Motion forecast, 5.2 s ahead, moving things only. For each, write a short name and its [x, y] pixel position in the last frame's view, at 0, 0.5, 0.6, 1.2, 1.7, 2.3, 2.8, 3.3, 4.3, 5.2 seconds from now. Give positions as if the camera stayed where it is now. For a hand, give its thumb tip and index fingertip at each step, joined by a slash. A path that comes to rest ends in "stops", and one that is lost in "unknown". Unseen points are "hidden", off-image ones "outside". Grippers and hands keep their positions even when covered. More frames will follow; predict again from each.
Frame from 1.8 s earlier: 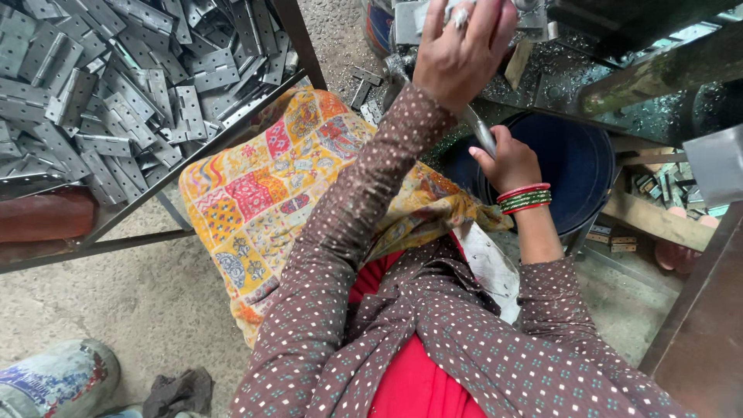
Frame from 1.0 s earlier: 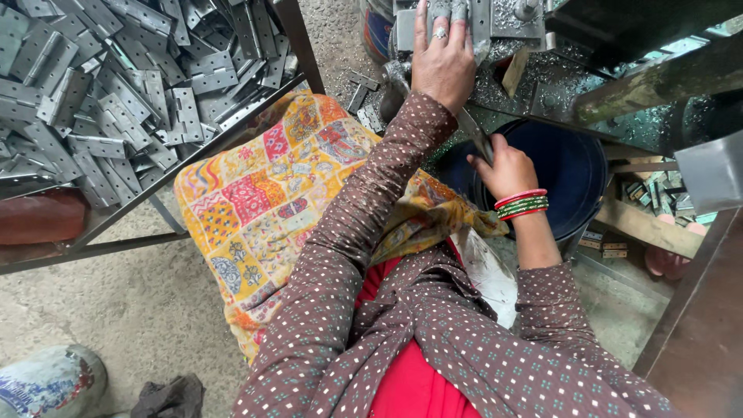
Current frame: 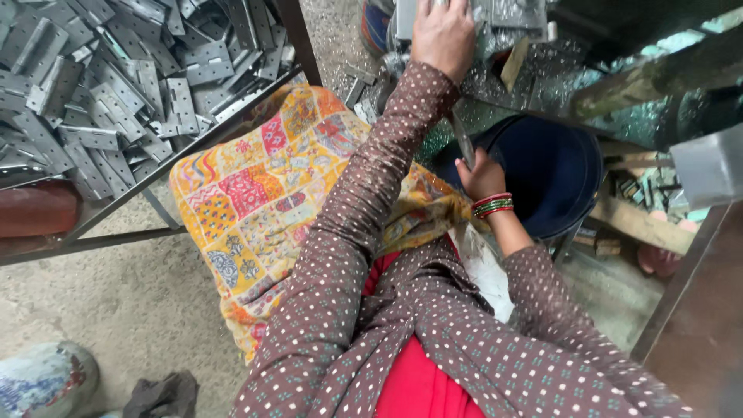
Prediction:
bent metal lever handle: [463, 142] [464, 143] [467, 140] [466, 136] [468, 143] [482, 133] [487, 135] [478, 123] [477, 127] [463, 139]
left hand: [468, 22]/[463, 10] [464, 25]/[465, 4] [466, 24]/[467, 7] [463, 15]/[462, 6] [468, 2]/[466, 4] [304, 51]/[292, 41] [250, 73]/[246, 71] unknown
right hand: [458, 159]/[471, 159] [458, 162]/[472, 161] [458, 162]/[470, 162] [457, 161]/[471, 162] [464, 161]/[480, 163] [474, 162]/[491, 167] [475, 161]/[491, 166] [471, 150]/[489, 151] [470, 151]/[496, 151] [458, 156]/[473, 159]

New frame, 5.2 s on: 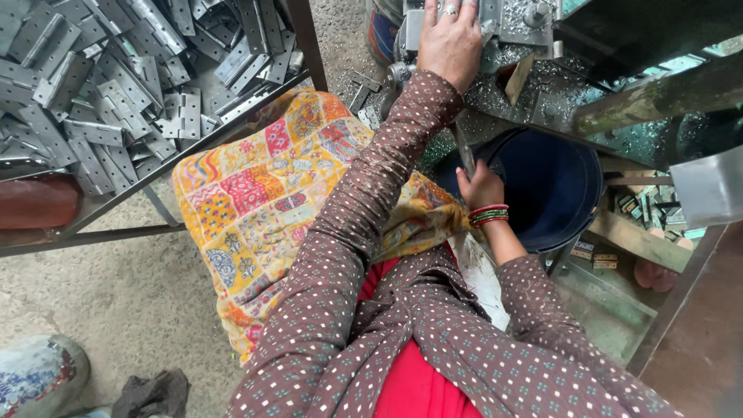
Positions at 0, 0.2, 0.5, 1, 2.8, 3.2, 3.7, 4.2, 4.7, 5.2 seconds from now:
bent metal lever handle: [463, 150] [466, 148] [471, 145] [478, 138] [474, 147] [479, 145] [474, 140] [475, 141] [465, 151] [466, 148]
steel butt hinge: hidden hidden hidden hidden hidden [491, 69] [468, 37] [458, 14] [460, 14] hidden
left hand: [471, 28]/[470, 11] [468, 31]/[468, 20] [467, 5]/[464, 13] [462, 12]/[461, 14] unknown
right hand: [458, 167]/[473, 169] [461, 169]/[476, 169] [466, 166]/[486, 168] [468, 166]/[489, 167] [466, 172]/[484, 173] [468, 165]/[486, 167] [467, 164]/[488, 166] [467, 166]/[487, 165] [461, 171]/[472, 168] [458, 170]/[469, 171]

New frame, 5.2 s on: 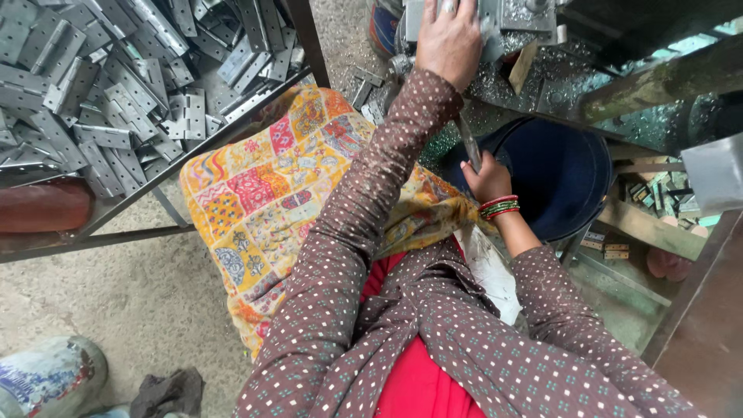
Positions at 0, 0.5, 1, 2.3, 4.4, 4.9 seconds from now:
left hand: [469, 28]/[467, 12] [470, 18]/[467, 6] [475, 13]/[471, 20] [267, 59]/[247, 42] [472, 37]/[466, 18] [463, 17]/[459, 24]
right hand: [460, 166]/[472, 167] [463, 163]/[478, 164] [472, 167]/[490, 167] [470, 163]/[485, 166] [458, 172]/[472, 173] [460, 167]/[478, 167]

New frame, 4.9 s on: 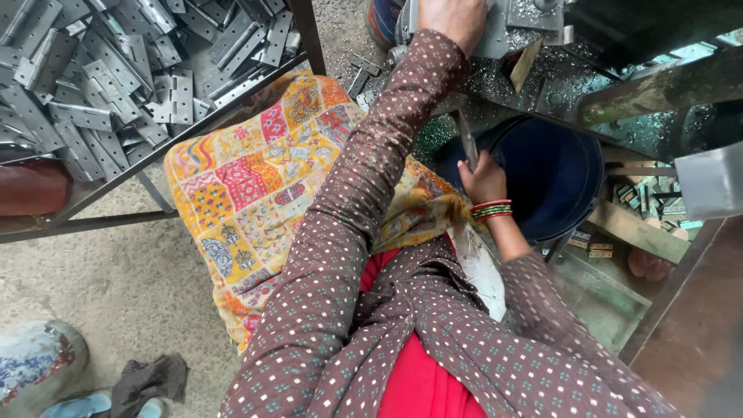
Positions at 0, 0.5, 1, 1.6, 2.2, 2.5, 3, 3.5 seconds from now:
bent metal lever handle: [467, 139] [481, 133] [479, 135] [483, 135] [482, 132] [481, 134] [475, 140] [470, 142]
steel butt hinge: hidden hidden hidden [522, 18] [465, 8] outside outside hidden
left hand: outside/[468, 7] outside/[472, 3] [472, 10]/[467, 6] [503, 47]/[512, 32] [470, 57]/[461, 24] [483, 33]/outside [478, 33]/[472, 7] [480, 21]/[477, 3]

